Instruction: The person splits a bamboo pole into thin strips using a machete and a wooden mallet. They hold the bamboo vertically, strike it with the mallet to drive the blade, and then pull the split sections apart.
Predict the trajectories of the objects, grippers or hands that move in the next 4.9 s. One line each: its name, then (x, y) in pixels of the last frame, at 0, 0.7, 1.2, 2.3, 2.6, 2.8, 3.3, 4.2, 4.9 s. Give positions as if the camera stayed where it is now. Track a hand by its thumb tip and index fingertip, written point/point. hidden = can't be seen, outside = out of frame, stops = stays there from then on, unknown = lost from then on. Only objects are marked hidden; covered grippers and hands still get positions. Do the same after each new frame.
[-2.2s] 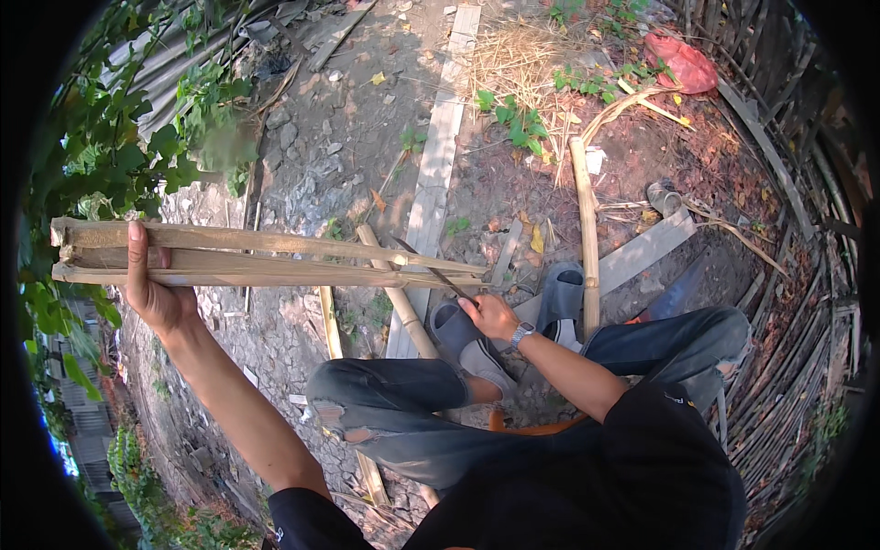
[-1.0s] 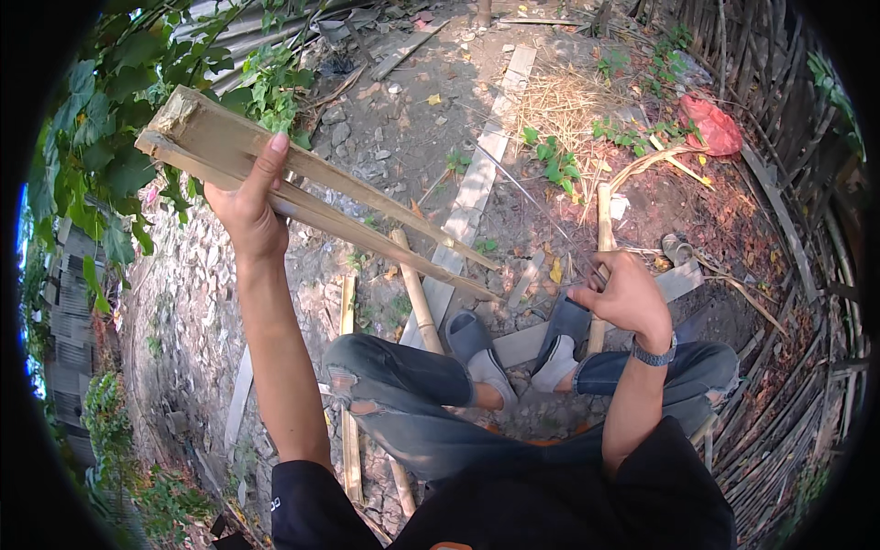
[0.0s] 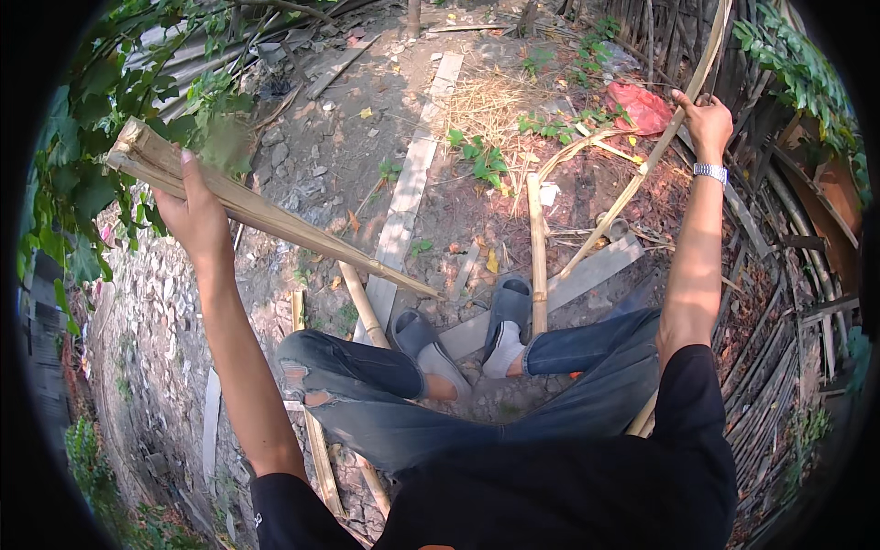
machete with wooden handle: (707, 85) (450, 131) (406, 16) (395, 186) (392, 182) (375, 170) (394, 171) (388, 176) (396, 172)
wide split bamboo piece: (289, 227) (312, 183) (352, 170) (359, 162) (361, 161) (359, 154) (370, 158) (370, 179) (378, 171)
thin bamboo strip: (646, 168) (616, 201) stops
left hand: (187, 151)/(176, 149) (268, 106)/(259, 105) (334, 96)/(323, 86) (316, 57)/(304, 62) (316, 59)/(305, 61) (311, 60)/(297, 60) (333, 55)/(317, 53) (317, 69)/(308, 64) (356, 50)/(353, 44)
right hand: (675, 91)/(698, 106) (407, 238)/(443, 250) (362, 137)/(399, 142) (443, 253)/(456, 292) (437, 248)/(454, 286) (427, 244)/(446, 273) (427, 211)/(450, 239) (428, 214)/(435, 261) (417, 212)/(410, 248)

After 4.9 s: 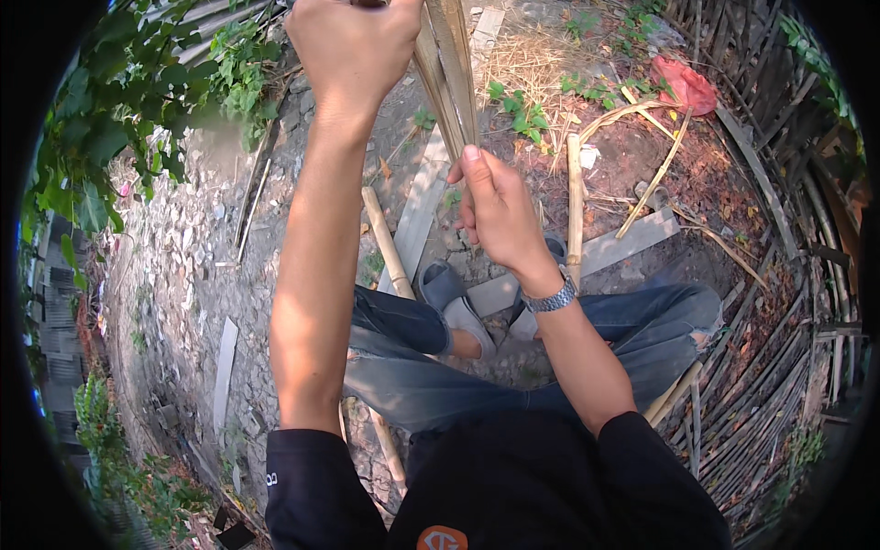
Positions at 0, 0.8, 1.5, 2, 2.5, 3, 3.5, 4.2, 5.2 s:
machete with wooden handle: (451, 104) (429, 143) (447, 200) (442, 179) (419, 153) (431, 180) (459, 248) (496, 238) (484, 147)
wide split bamboo piece: (437, 96) (386, 84) (379, 114) (379, 92) (348, 82) (379, 84) (344, 125) (344, 119) (346, 134)
thin bamboo strip: (461, 76) (405, 48) (401, 78) (393, 55) (395, 44) (392, 72) (448, 72) (513, 136) (513, 136)
left hand: outside (362, 3)/outside (327, 10)/(317, 4) outside (306, 11)/(301, 11) outside (265, 39)/(258, 41) (263, 32)/(259, 30) (259, 44)/(254, 44)
right hand: (473, 148)/(459, 190) (444, 169)/(453, 212) (465, 217)/(465, 252) (453, 187)/(450, 221) (434, 166)/(423, 196) (436, 194)/(443, 223) (470, 265)/(462, 290) (492, 248)/(495, 269) (465, 212)/(481, 209)

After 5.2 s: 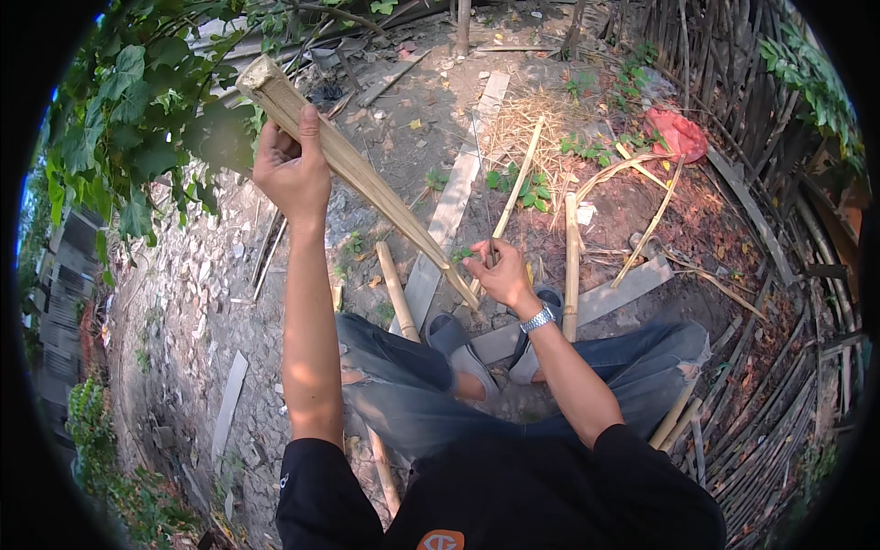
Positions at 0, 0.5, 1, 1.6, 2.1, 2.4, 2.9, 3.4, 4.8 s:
machete with wooden handle: (485, 206) (439, 110) (437, 90) (794, 322) (763, 258) (730, 209) (753, 145) (500, 100) (511, 140)
wide split bamboo piece: (374, 190) (403, 173) (412, 163) (323, 242) (341, 214) (360, 193) (399, 171) (451, 151) (465, 147)
left hand: (311, 109)/(304, 107) (380, 101)/(368, 100) (416, 146)/(412, 152) (282, 214)/(287, 220) (324, 194)/(318, 189) (353, 189)/(353, 187) (386, 155)/(382, 160) (447, 150)/(440, 152) (458, 116)/(446, 121)
right hand: (468, 263)/(483, 260) (425, 195)/(446, 194) (435, 178)/(454, 170) (795, 399)/(758, 399) unknown

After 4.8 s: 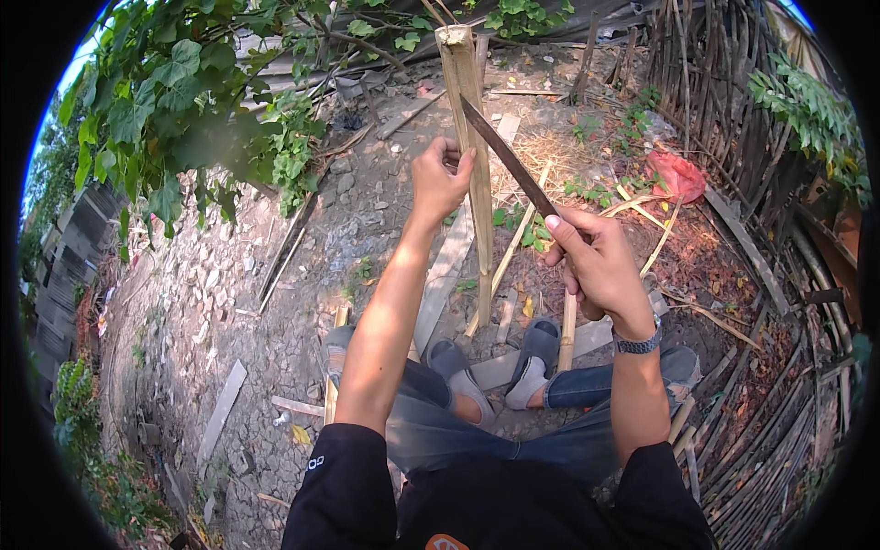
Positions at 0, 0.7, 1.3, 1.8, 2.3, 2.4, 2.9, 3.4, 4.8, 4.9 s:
machete with wooden handle: (517, 170) (548, 113) (524, 111) (520, 103) (499, 200) (492, 213) (461, 234) (448, 238) (404, 259) (401, 264)
wide split bamboo piece: (477, 179) (519, 180) (515, 172) (499, 177) (511, 184) (499, 185) (444, 181) (421, 190) (376, 201) (382, 195)
thin bamboo strip: hidden hidden (501, 132) (492, 142) (469, 160) (464, 164) (435, 189) hidden (371, 206) (372, 208)
left hand: (473, 151)/(462, 155) (542, 178)/(525, 161) (532, 177)/(520, 178) (515, 180)/(508, 183) (456, 97)/(419, 63) (515, 104)/(467, 55) (441, 80)/(430, 73) (405, 83)/(390, 78) (320, 123)/(318, 113) (326, 123)/(328, 110)
right hand: (551, 221)/(540, 223) (557, 133)/(578, 151) (556, 120)/(572, 167) (546, 130)/(556, 143) (515, 250)/(523, 247) (501, 254)/(511, 249) (461, 266)/(471, 280) (449, 262)/(462, 271) (421, 328)/(422, 315) (412, 333)/(414, 321)

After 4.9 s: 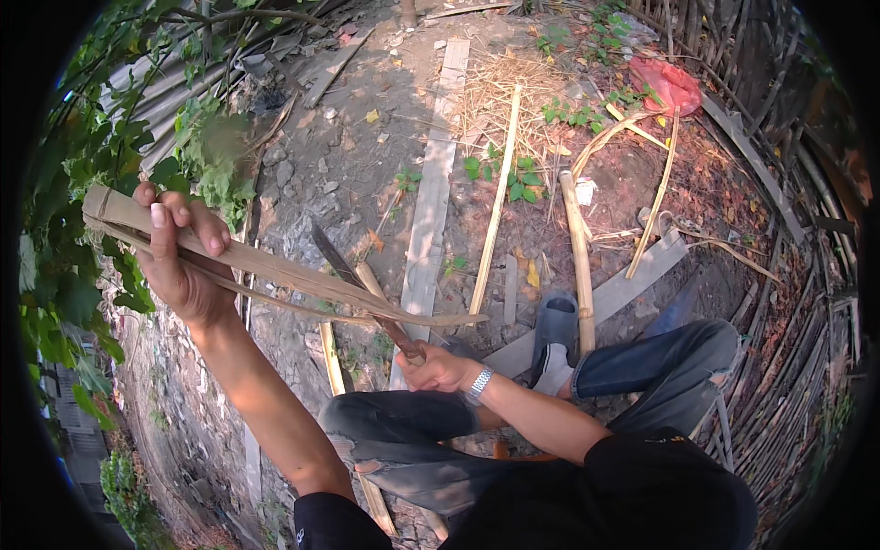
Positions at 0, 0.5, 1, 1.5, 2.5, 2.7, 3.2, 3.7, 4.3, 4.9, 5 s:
machete with wooden handle: (369, 297) (386, 277) (427, 332) (368, 318) (445, 296) (438, 290) (462, 309) (443, 321) (479, 320) (539, 367) (546, 372)
wide split bamboo piece: (296, 276) (292, 273) (282, 307) (287, 301) (324, 215) (317, 207) (315, 227) (318, 246) (311, 246) (358, 245) (365, 224)
thin bamboo strip: (289, 307) (289, 248) (286, 295) (286, 320) (318, 221) (312, 220) (312, 231) (316, 256) (306, 262) (336, 304) (343, 286)
left hand: (155, 216)/(156, 181) (176, 160)/(169, 156) (147, 252)/(146, 227) (149, 267)/(145, 250) (206, 116)/(210, 103) (205, 119)/(209, 106) (189, 133)/(188, 129) (180, 164)/(182, 161) (157, 158)/(167, 147) (211, 51)/(222, 64) (239, 55)/(238, 70)
right hand: (409, 382)/(407, 367) (430, 339)/(441, 340) (431, 373)/(439, 368) (399, 386)/(414, 375) (466, 349)/(473, 346) (458, 352)/(461, 349) (478, 348)/(481, 345) (443, 377)/(457, 377) (494, 339)/(503, 344) (523, 387)/(531, 384) (541, 392)/(549, 387)

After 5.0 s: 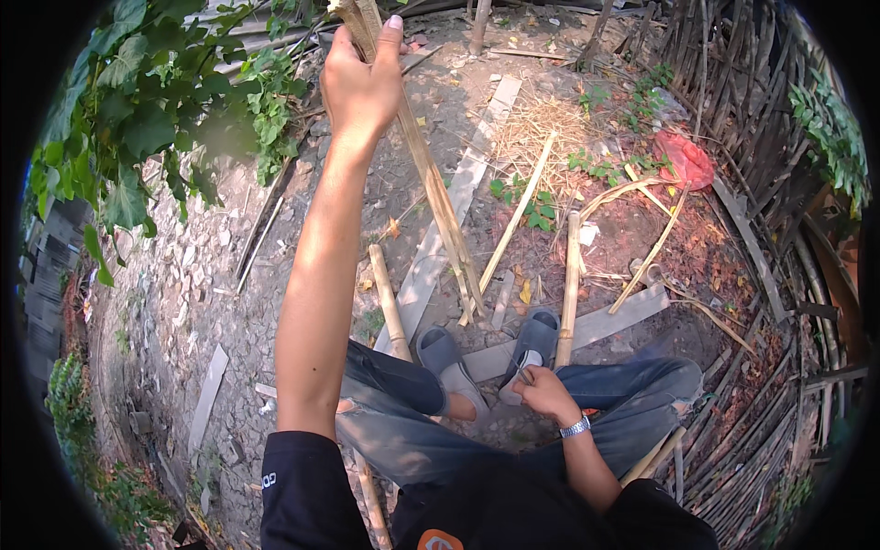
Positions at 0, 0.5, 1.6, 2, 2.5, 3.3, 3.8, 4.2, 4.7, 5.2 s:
machete with wooden handle: (523, 368) (539, 166) (721, 232) (807, 315) (834, 317) (792, 230) (580, 306) (596, 238) (646, 210) (649, 223)
wide split bamboo piece: (428, 172) (495, 183) (641, 234) (731, 284) (759, 269) (747, 207) (480, 201) (460, 203) (482, 214) (565, 245)
thin bamboo strip: (422, 183) (503, 203) (311, 177) (269, 182) (530, 181) (752, 297) stops
left hand: (393, 26)/(377, 35) (538, 57)/(483, 23) (95, 200)/(101, 183) (104, 263)/(117, 266) (350, 197)/(370, 180) (612, 267)/(609, 242) (495, 195)/(486, 193) (457, 197)/(452, 194) (431, 214)/(423, 214) (396, 132)/(389, 135)
right hand: (514, 385)/(522, 385) (502, 256)/(526, 239) (681, 218)/(692, 227) (774, 277)/(775, 283) (814, 273)/(818, 288) (767, 207)/(767, 217) (600, 348)/(610, 357) (614, 268)/(629, 281) (606, 252)/(607, 260) (561, 246)/(585, 252)

